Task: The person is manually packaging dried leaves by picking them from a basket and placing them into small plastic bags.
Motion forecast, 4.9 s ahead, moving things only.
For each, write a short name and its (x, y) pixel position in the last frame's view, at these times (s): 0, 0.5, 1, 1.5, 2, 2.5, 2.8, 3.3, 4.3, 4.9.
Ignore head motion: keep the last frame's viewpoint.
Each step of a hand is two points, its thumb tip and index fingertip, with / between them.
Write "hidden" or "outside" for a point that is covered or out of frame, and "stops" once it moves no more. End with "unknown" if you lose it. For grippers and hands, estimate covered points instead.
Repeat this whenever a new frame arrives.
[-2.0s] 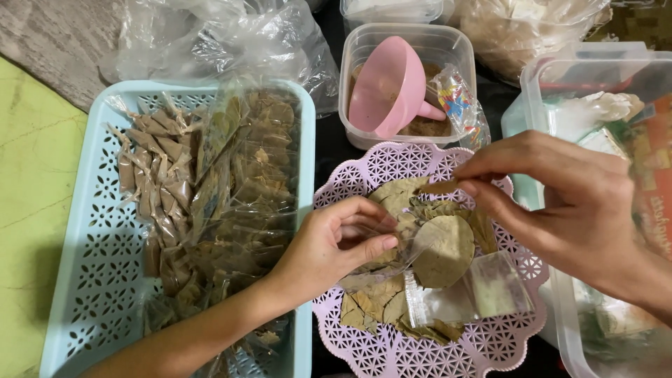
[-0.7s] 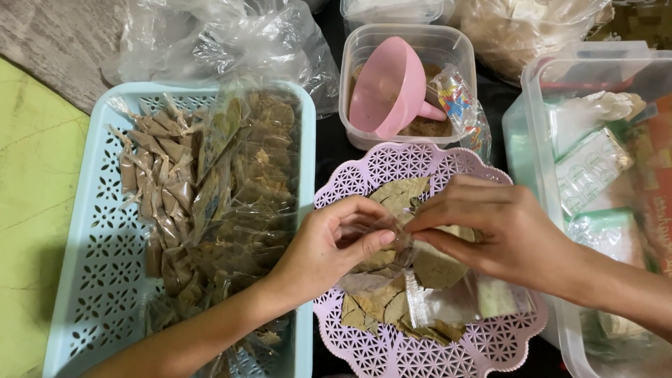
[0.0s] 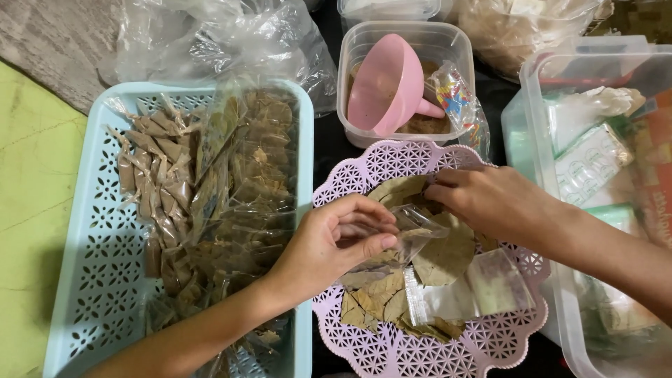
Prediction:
small clear bag of dried leaves: (386, 247) (381, 247) (384, 251) (380, 249) (379, 250) (381, 249) (383, 255) (393, 242) (248, 217) (187, 165)
small dried leaf fragment: hidden (424, 197) (423, 203) (418, 218) (415, 220) (408, 226) hidden hidden hidden hidden
left hand: (394, 241)/(392, 218) (387, 232)/(390, 213) (391, 243)/(389, 220) (392, 249)/(392, 222) (392, 250)/(391, 225) (395, 249)/(395, 226) (391, 247)/(393, 222) (390, 245)/(391, 210) (262, 185)/(275, 161) (209, 168)/(206, 149)
right hand: (447, 200)/(437, 197) (444, 202)/(431, 201) (427, 200)/(431, 193) (430, 231)/(422, 210) (426, 221)/(405, 180) (421, 237)/(421, 218) (419, 248)/(407, 240) (437, 205)/(424, 184) (442, 214)/(418, 195) (448, 225)/(431, 216)

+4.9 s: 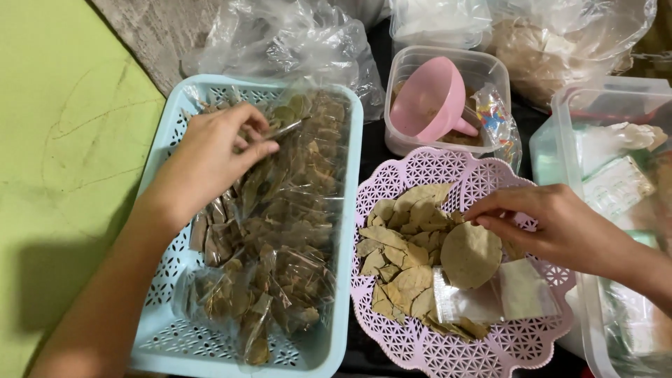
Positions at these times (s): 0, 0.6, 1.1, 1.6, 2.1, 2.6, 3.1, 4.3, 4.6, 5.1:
small clear bag of dried leaves: (268, 142) (275, 154) stops
stack of empty clear bags: (496, 294) (496, 294) (496, 294) (496, 294) (496, 294) (496, 294) (496, 294) (488, 286) (491, 278) (486, 280)
large round dried leaf: (470, 254) (470, 254) (470, 254) (470, 254) (470, 254) (470, 254) (471, 254) (447, 222) stops
left hand: (273, 152)/(271, 136) (305, 137)/(268, 111) (434, 303)/(439, 280) (427, 283)/(433, 283) (426, 290)/(431, 285) (424, 283)/(429, 281) (424, 282)/(429, 280) (423, 285)/(430, 278) (444, 319)/(466, 295) (430, 282)/(439, 280)
right hand: (483, 226)/(466, 217) (476, 248)/(458, 235) (461, 273)/(454, 264) (459, 292)/(430, 246) (457, 250)/(439, 220) (457, 257)/(437, 231) (463, 247)/(447, 228) (457, 259)/(442, 245) (460, 261)/(460, 250) (465, 291)/(447, 258)

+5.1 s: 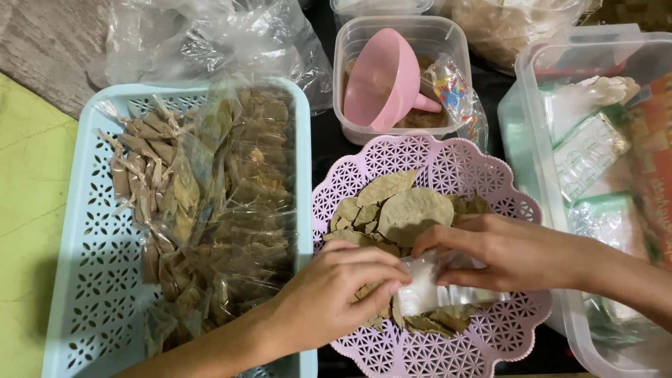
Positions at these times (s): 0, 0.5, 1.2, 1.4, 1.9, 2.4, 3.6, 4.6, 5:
small clear plastic bag: hidden (415, 255) (409, 245) (403, 278) (400, 301) (396, 288) (376, 287) (375, 294) (374, 286)
stack of empty clear bags: (452, 286) (456, 273) (447, 278) stops
yellowish dried leaf with stem: hidden hidden hidden hidden hidden hidden hidden (397, 230) (429, 217)
left hand: (397, 288)/(410, 282) (383, 259)/(395, 257) (380, 252)/(383, 211) (405, 302)/(404, 268) (395, 287)/(394, 291) (399, 287)/(398, 285) (401, 290)/(397, 276) (397, 308)/(391, 294) (400, 293)/(394, 282)
right hand: (439, 287)/(417, 253) (449, 297)/(436, 248) (453, 229)/(440, 224) (432, 276)/(419, 267) (421, 284)/(409, 267) (425, 274)/(410, 242) (439, 236)/(420, 220) (393, 222)/(382, 197) (447, 207)/(432, 186)

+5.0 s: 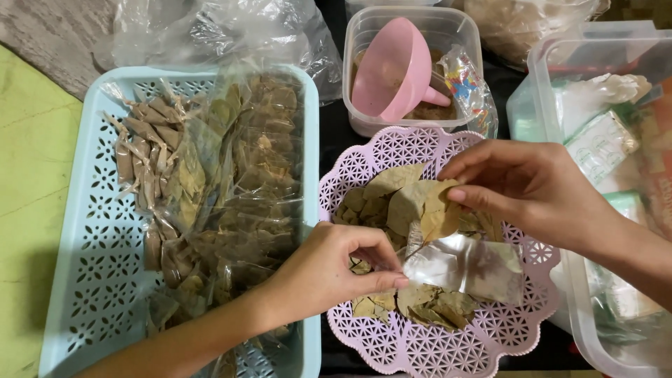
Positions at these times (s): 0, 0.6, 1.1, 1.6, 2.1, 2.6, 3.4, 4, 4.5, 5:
small clear plastic bag: (382, 279) (383, 277) (387, 274) (388, 269) (399, 261) (400, 267) (396, 269) (393, 275) (395, 271) (390, 268)
yellowish dried leaf with stem: (439, 211) (458, 225) (433, 244) (397, 262) (399, 262) (401, 265) (398, 270) hidden hidden hidden
broad dried bay leaf: hidden hidden hidden hidden hidden hidden hidden (405, 197) (458, 196) (444, 208)
left hand: (409, 286)/(403, 275) (406, 282)/(400, 272) (406, 282)/(404, 269) (396, 261)/(402, 249) (399, 254)/(396, 247) (401, 256)/(397, 248) (400, 258)/(397, 249) (405, 271)/(402, 259) stops
right hand: (458, 201)/(443, 180) (481, 224)/(479, 190) (453, 247)/(450, 216) (435, 255)/(408, 240) (411, 294)/(400, 253) (421, 269)/(412, 252) (406, 287)/(409, 266) (422, 199)/(409, 149) (504, 193)/(548, 121) (479, 221)/(509, 173)

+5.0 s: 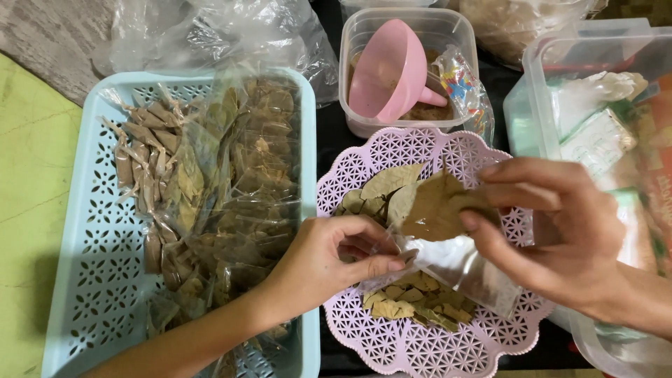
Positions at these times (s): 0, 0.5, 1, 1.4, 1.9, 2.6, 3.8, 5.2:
small clear plastic bag: (386, 268) (387, 263) (386, 261) (386, 257) (386, 257) (394, 250) (393, 247) (381, 246)
broad dried bay leaf: (439, 208) (413, 221) (397, 244) hidden hidden hidden hidden hidden
small dried leaf fragment: hidden hidden hidden (451, 203) (419, 221) hidden hidden hidden
bunch of dried leaf pieces: hidden hidden hidden hidden hidden hidden (419, 300) (448, 203)
left hand: (396, 271)/(395, 257) (397, 262)/(400, 245) (395, 257)/(400, 244) (396, 258)/(401, 240) (397, 260)/(400, 243) (389, 243)/(392, 234) (387, 240)/(390, 229) (391, 250)/(393, 234)
right hand: (474, 220)/(502, 172) (446, 225)/(429, 191) (430, 240)/(407, 217) (467, 201)/(457, 182) (433, 236)/(432, 219) (415, 255)/(401, 247) (416, 313)/(412, 305) (482, 193)/(493, 180)

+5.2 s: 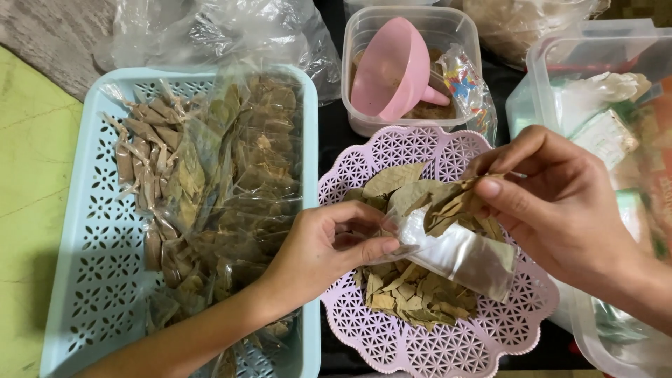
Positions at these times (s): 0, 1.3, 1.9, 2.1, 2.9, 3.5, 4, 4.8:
small clear plastic bag: (383, 244) (382, 246) (382, 247) (383, 241) (388, 223) (386, 227) (386, 229) (391, 232)
bunch of dried leaf pieces: (452, 202) (422, 219) (394, 231) (392, 233) (390, 219) stops
left hand: (393, 248)/(395, 232) (393, 244)/(397, 228) (389, 239)/(391, 223) (390, 243)/(400, 217) (382, 232)/(384, 199) (382, 233)/(384, 198) (379, 227)/(387, 200) (387, 235)/(390, 197)
right hand: (486, 191)/(497, 178) (449, 222)/(448, 199) (436, 247)/(396, 212) (424, 224)/(411, 211) (459, 247)/(412, 231) (423, 280)/(401, 275) (411, 306)/(411, 292) (405, 319)/(421, 301)

